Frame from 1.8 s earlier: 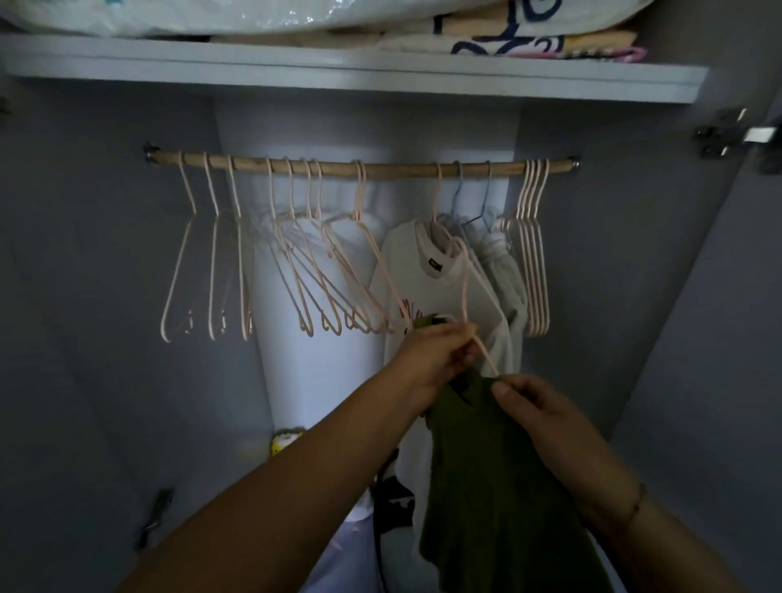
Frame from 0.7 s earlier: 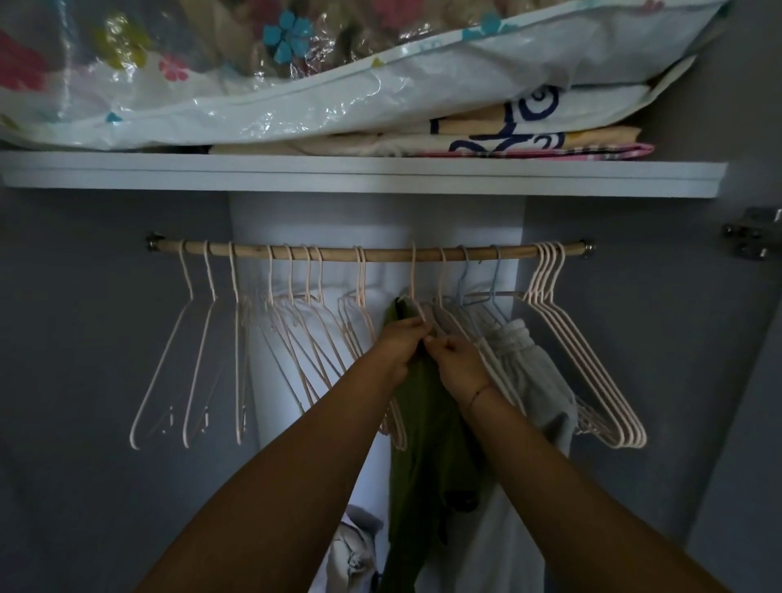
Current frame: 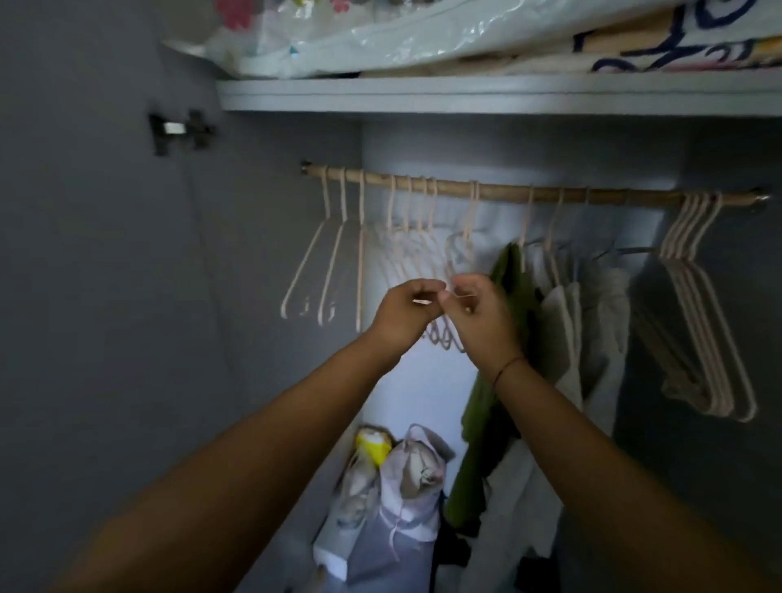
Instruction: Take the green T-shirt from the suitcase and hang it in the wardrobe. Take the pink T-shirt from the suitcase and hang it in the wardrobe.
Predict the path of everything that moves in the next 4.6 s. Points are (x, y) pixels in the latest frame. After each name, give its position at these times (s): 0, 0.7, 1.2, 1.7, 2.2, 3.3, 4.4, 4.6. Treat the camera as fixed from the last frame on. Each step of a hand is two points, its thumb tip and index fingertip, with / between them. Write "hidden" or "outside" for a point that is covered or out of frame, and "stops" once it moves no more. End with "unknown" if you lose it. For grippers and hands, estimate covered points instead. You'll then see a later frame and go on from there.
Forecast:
left hand: (445, 300)/(445, 289) outside unknown
right hand: (442, 291)/(448, 280) outside unknown

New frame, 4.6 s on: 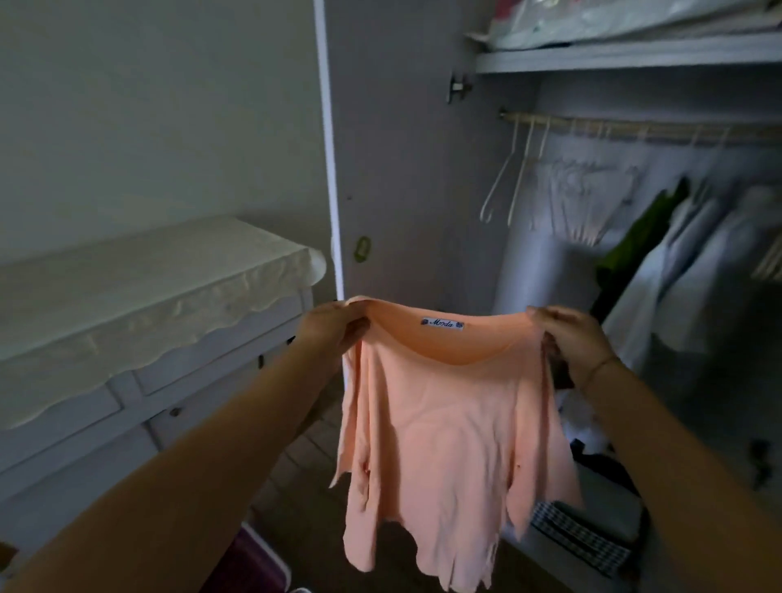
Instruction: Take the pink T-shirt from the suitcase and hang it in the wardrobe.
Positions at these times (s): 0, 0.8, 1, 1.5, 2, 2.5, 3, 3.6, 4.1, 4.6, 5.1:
pink T-shirt: (446, 434) (547, 327) (552, 304) (515, 278) (524, 277) (539, 289) (520, 315) (523, 352) (500, 361) (484, 334) (496, 330)
pale pink hanger: hidden (627, 163) (627, 163) (627, 163) (622, 169) (636, 176) (624, 247) (600, 308) (588, 265) (593, 257) (572, 258)
left hand: (365, 311)/(362, 311) (539, 223)/(542, 240) (531, 195)/(536, 214) (551, 193)/(558, 202) (540, 199)/(542, 204) (552, 200)/(557, 206) (548, 216)/(554, 221) (536, 260)/(536, 267) (514, 270)/(516, 282) (494, 249)/(500, 252) (511, 233)/(519, 236)
right hand: (526, 311)/(530, 320) (644, 253)/(638, 260) (632, 231)/(627, 243) (616, 185)/(609, 193) (610, 187)/(611, 189) (628, 185)/(624, 183) (620, 259)/(622, 258) (587, 307)/(591, 322) (587, 262)/(580, 265) (588, 254)/(590, 260) (565, 265)/(567, 268)

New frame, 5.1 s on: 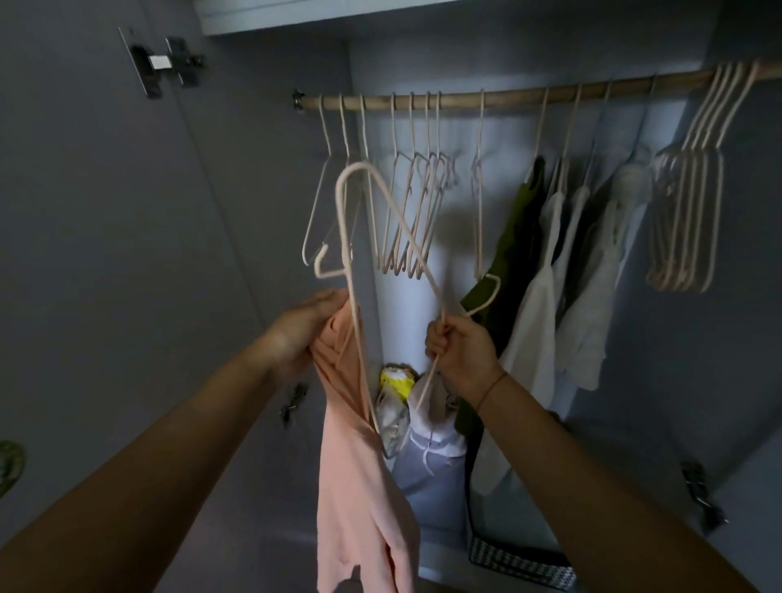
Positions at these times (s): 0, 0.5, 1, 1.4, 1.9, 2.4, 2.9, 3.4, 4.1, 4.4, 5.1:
pink T-shirt: (360, 477) (374, 453) (357, 434) (388, 415) (404, 434) (439, 440) (421, 449) (524, 492) (527, 428) (505, 371) (518, 320)
pale pink hanger: (446, 318) (450, 306) (428, 307) (451, 327) (467, 321) (444, 295) (426, 277) (530, 342) (520, 250) (538, 182) (525, 144)
left hand: (347, 299)/(359, 305) (365, 297)/(373, 297) (358, 294)/(369, 296) (277, 277)/(291, 288) (298, 287)/(297, 312) (354, 309)/(358, 336) (333, 292)/(326, 319) (512, 342)/(510, 361) (528, 266)/(541, 268) (548, 206)/(554, 212) (532, 179)/(532, 180)
right hand: (440, 318)/(444, 331) (442, 300)/(450, 315) (422, 299)/(427, 316) (440, 321)/(444, 337) (459, 309)/(467, 335) (423, 285)/(433, 310) (520, 321)/(531, 345) (608, 405)/(587, 433) (527, 363)/(526, 349) (534, 268)/(532, 271) (523, 189)/(518, 198)

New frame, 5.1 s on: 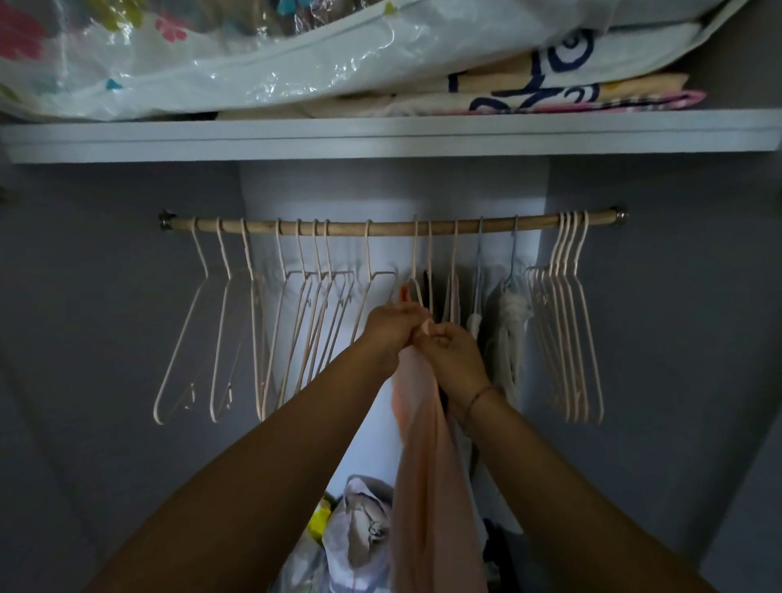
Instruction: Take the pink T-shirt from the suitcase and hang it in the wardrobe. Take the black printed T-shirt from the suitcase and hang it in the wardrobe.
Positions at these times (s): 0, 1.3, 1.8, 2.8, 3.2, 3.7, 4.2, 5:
pink T-shirt: (430, 477) (361, 529) stops
left hand: (426, 313)/(427, 310) outside unknown
right hand: (418, 326)/(414, 338) outside unknown

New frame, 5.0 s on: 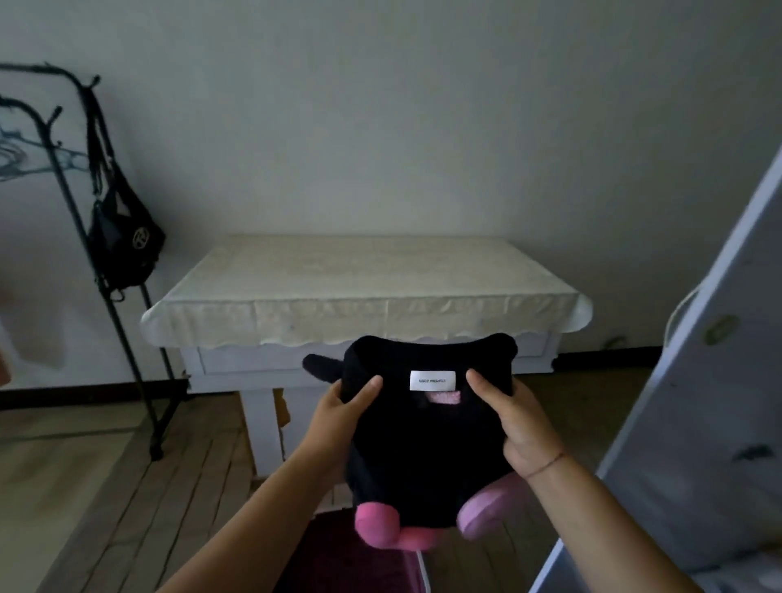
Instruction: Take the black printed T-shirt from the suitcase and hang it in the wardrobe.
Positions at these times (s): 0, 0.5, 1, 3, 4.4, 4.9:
black T-shirt with puffy pink letters: (428, 446) (676, 469) outside outside outside outside
left hand: (381, 379)/(383, 376) (554, 313)/(552, 316) outside outside outside outside
right hand: (464, 373)/(458, 363) (705, 345)/(671, 342) outside outside outside outside

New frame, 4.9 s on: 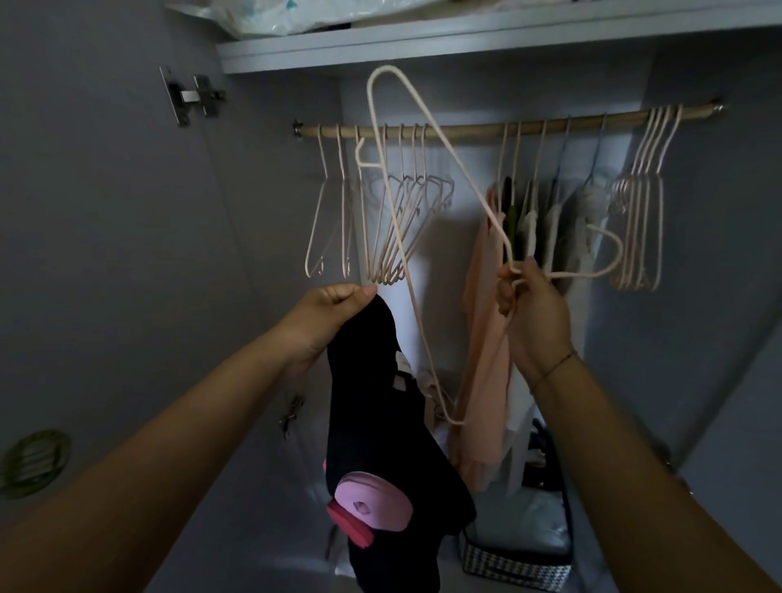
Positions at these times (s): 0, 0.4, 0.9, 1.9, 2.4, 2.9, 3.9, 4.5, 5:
black T-shirt with puffy pink letters: (385, 459) (362, 460) (344, 428) (422, 406) (420, 424) (410, 421) (486, 423) (468, 351) (477, 287)
pale pink hanger: (516, 274) (534, 239) (434, 317) (467, 317) (427, 300) (405, 287) (454, 289) (455, 200) (480, 165)
left hand: (375, 285)/(380, 308) (365, 289)/(370, 312) (338, 259)/(343, 276) (339, 260)/(342, 285) (359, 325)/(362, 324) (334, 306)/(336, 314) (485, 300)/(489, 310) (480, 215)/(488, 214) (488, 184)/(490, 187)
right hand: (523, 258)/(499, 270) (542, 220)/(535, 244) (429, 310)/(438, 330) (452, 306)/(458, 326) (405, 286)/(428, 315) (461, 325)/(454, 339) (468, 326)/(450, 324) (483, 286)/(475, 286) (482, 216)/(474, 218)

